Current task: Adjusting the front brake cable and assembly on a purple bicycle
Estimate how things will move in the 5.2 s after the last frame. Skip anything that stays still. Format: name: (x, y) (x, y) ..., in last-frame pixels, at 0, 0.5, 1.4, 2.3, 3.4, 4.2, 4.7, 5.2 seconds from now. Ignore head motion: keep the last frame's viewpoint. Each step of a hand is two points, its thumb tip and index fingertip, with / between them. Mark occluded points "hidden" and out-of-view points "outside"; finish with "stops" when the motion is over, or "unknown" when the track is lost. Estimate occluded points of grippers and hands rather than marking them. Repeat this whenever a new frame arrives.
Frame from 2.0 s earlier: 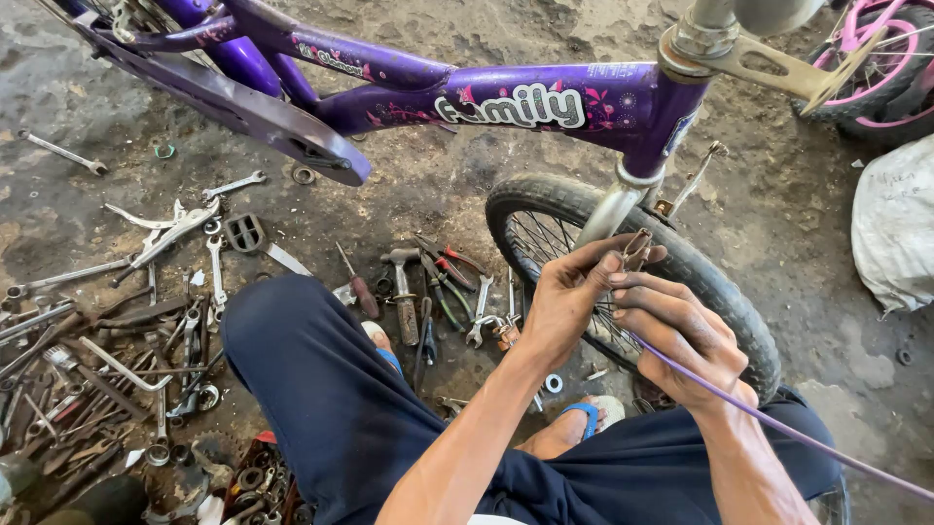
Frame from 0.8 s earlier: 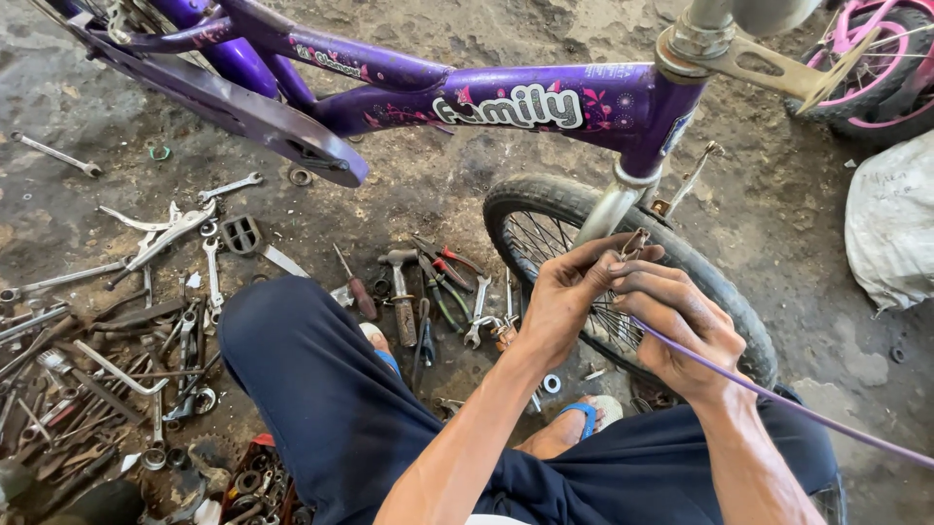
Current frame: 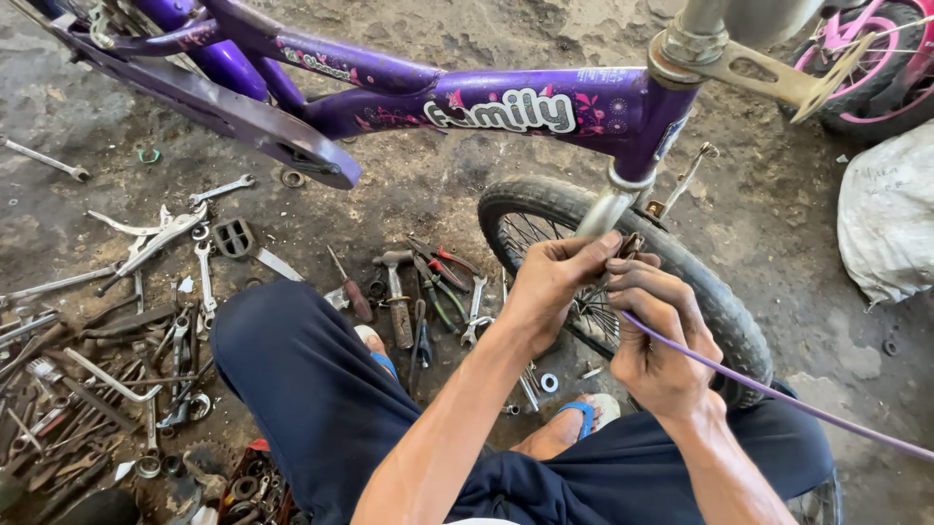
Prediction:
purple brake cable: (766, 391) (768, 360) (778, 346) (703, 418) (713, 448) (666, 442) (676, 433) (678, 433)
metal brake caliper: (639, 230) (644, 232) (641, 240) (655, 222) (692, 208) (689, 198) (693, 190) (695, 191)
purple bicycle: (485, 108) (489, 109) (491, 106) (484, 103) (498, 94) (486, 102) stops
left hand: (612, 245)/(618, 246) (624, 246)/(621, 250) (618, 251)/(626, 256) (636, 273)/(635, 256) (669, 218)/(678, 229) (689, 225)/(684, 230) (684, 230)/(682, 226) (681, 232)/(686, 226)
right hand: (621, 295)/(611, 294) (627, 277)/(623, 279) (659, 213)/(652, 212) (679, 195)/(672, 200) (711, 188)/(706, 196) (710, 217)/(712, 211) (760, 189)/(773, 242) (719, 228)/(721, 222)

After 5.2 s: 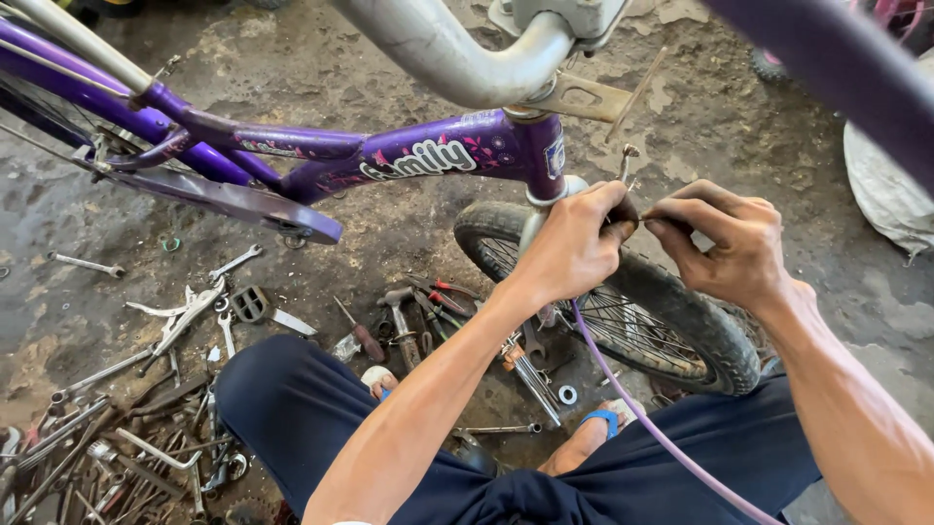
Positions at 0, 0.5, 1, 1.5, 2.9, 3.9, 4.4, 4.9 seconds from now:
purple brake cable: (649, 426) (645, 425) (652, 435) (692, 495) (676, 464) (667, 447) stops
left hand: (619, 232)/(622, 226) (623, 230)/(625, 224) (625, 230)/(624, 222) (624, 228)/(629, 219) (635, 241)/(642, 232) (637, 250)/(642, 245) stops
right hand: (658, 220)/(655, 215) (680, 200)/(680, 246) (655, 222)/(649, 213) (648, 216)/(672, 223) (637, 159)/(637, 176) (629, 159)/(633, 195) (618, 170)/(625, 165) (619, 166)/(630, 160)

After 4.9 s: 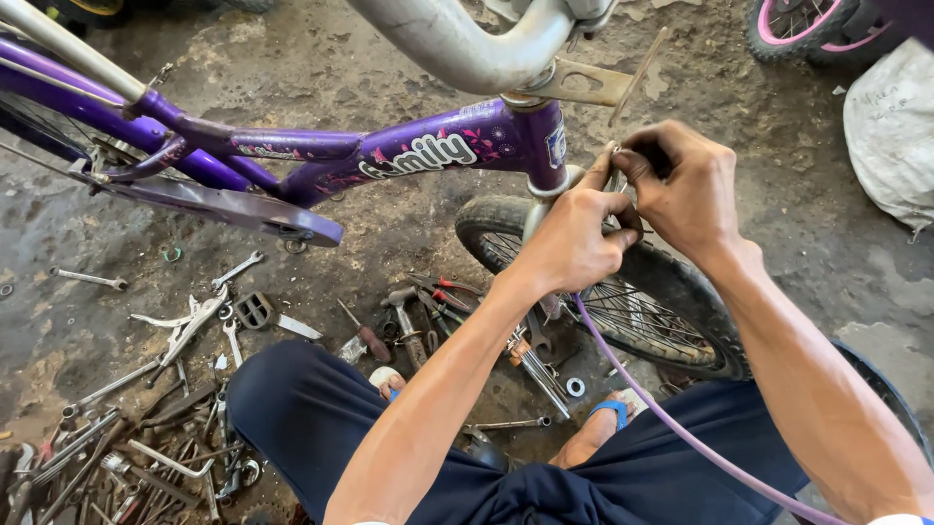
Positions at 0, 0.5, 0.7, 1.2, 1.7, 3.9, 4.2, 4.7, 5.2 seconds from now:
purple brake cable: (674, 424) (668, 413) (664, 411) (663, 410) (700, 447) hidden (619, 312) (583, 442) (759, 445)
metal brake caliper: (617, 194) (617, 188) (615, 186) (614, 188) (618, 189) (594, 255) (666, 200) (627, 234) (602, 225)
purple bicycle: (414, 155) (415, 151) (415, 152) (411, 152) (407, 153) (454, 171) (551, 138) (445, 198) (395, 196)
left hand: (633, 236)/(638, 232) (634, 233)/(642, 231) (634, 236)/(640, 231) (636, 236)/(645, 234) (623, 236)/(627, 230) (572, 330)/(566, 278) (648, 265)/(666, 253) (625, 282)/(631, 272) (610, 289)/(621, 281)
right hand: (613, 153)/(624, 147) (615, 153)/(615, 145) (610, 149)/(611, 144) (609, 150)/(616, 139) (618, 158)/(619, 139) (725, 199)/(716, 195) (725, 116)/(714, 110) (633, 198)/(611, 185) (604, 195)/(588, 193)

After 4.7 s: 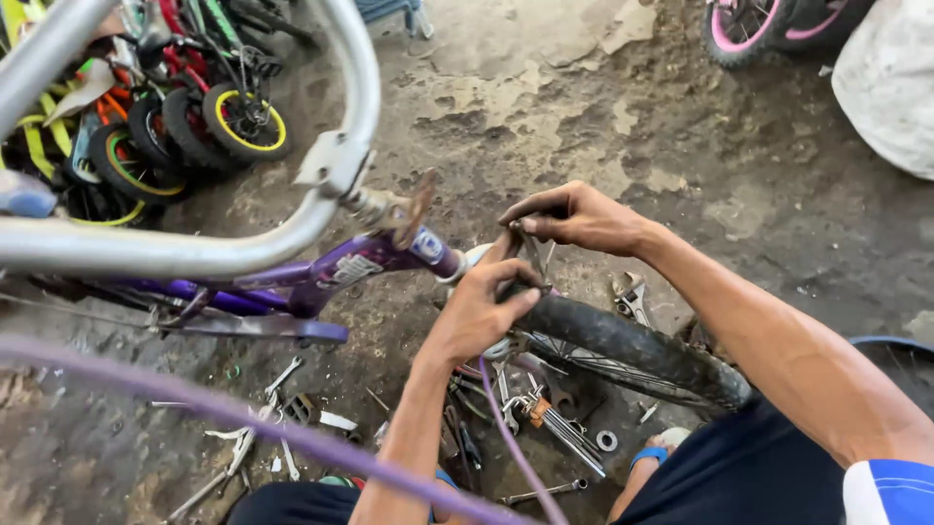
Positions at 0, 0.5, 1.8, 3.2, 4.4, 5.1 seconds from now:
purple brake cable: (518, 459) (671, 438) (574, 477) (559, 478) (562, 460) (563, 464)
metal brake caliper: (528, 257) (498, 255) (493, 267) (495, 291) (492, 254) (491, 251)
purple bicycle: (353, 268) (323, 274) (326, 270) (325, 271) (330, 265) (328, 263)
left hand: (537, 301)/(541, 290) (518, 311)/(525, 302) (517, 300)/(516, 297) (517, 303)/(518, 293) (517, 293)/(517, 292) (515, 289)/(515, 288)
right hand: (524, 224)/(506, 217) (495, 229)/(485, 230) (541, 294)/(533, 292) (559, 278)/(564, 300) (591, 259)/(566, 238) (577, 245)/(554, 244)

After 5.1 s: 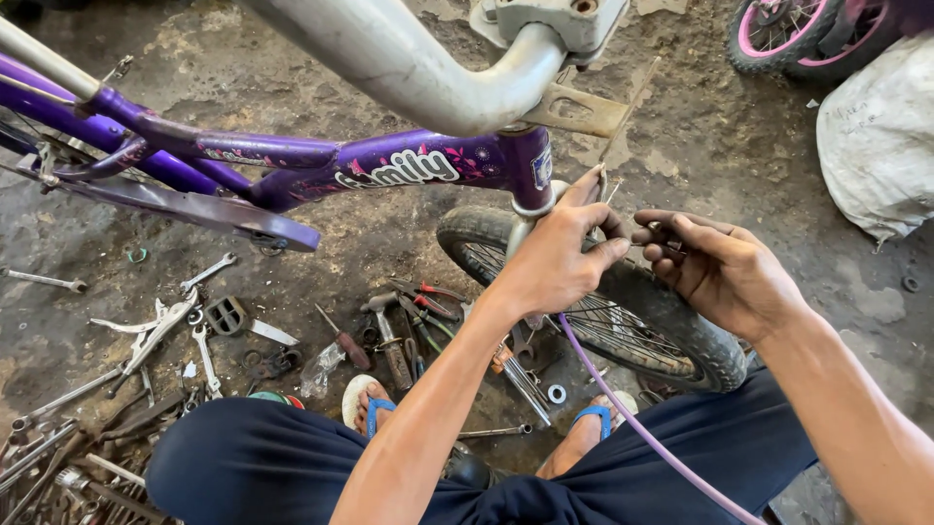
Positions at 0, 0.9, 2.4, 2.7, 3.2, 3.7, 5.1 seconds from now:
left hand: (622, 251)/(615, 250) (614, 238)/(607, 238) (610, 232)/(605, 231) (610, 232)/(603, 228) (611, 232)/(604, 228) (613, 232)/(605, 228) (600, 235)/(596, 218)
right hand: (686, 221)/(647, 214) (682, 221)/(652, 213) (650, 227)/(639, 207) (649, 228)/(640, 207) (648, 227)/(636, 211) (643, 227)/(634, 214) (620, 216)/(615, 209)

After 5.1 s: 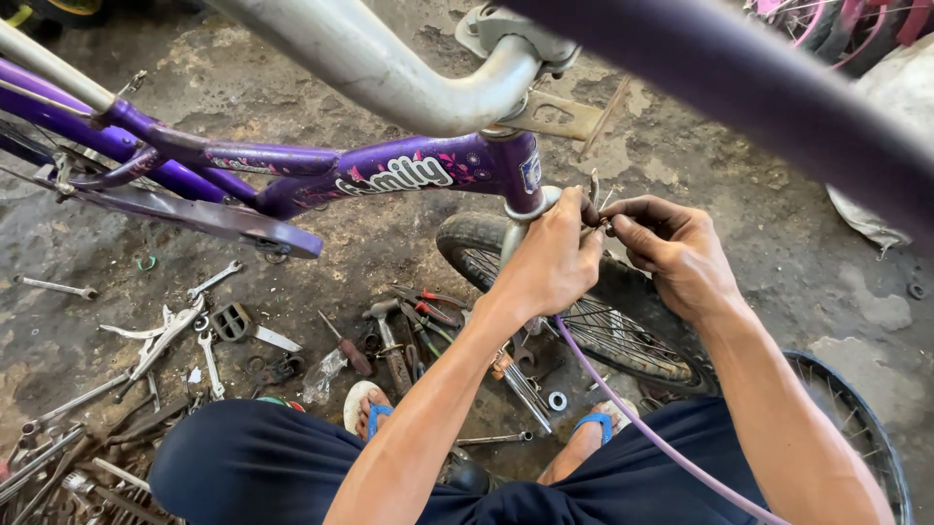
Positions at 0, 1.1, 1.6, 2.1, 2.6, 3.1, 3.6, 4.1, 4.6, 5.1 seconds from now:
purple brake cable: (649, 433) (708, 466) (707, 493) (664, 436) (664, 435) (668, 440) (668, 440) (664, 432) (663, 434) (709, 423)
metal brake caliper: (594, 207) (587, 211) (559, 232) (569, 230) (573, 224) (576, 222) (574, 222) (572, 221) (573, 221) (585, 232)
left hand: (595, 239)/(592, 223) (577, 236)/(579, 222) (539, 332)/(555, 276) (552, 280)/(568, 217) (574, 263)/(592, 245) (559, 264)/(588, 226) (554, 269)/(583, 229) (551, 269)/(577, 222) (554, 265)/(580, 226) (558, 262)/(584, 233)
right hand: (615, 220)/(611, 214) (592, 238)/(584, 209) (582, 235)/(585, 205) (579, 222)/(575, 188) (572, 222)/(567, 190) (576, 221)/(567, 189) (575, 221)/(562, 192) (570, 219)/(564, 189) (567, 216)/(566, 193) (598, 210)/(592, 203)

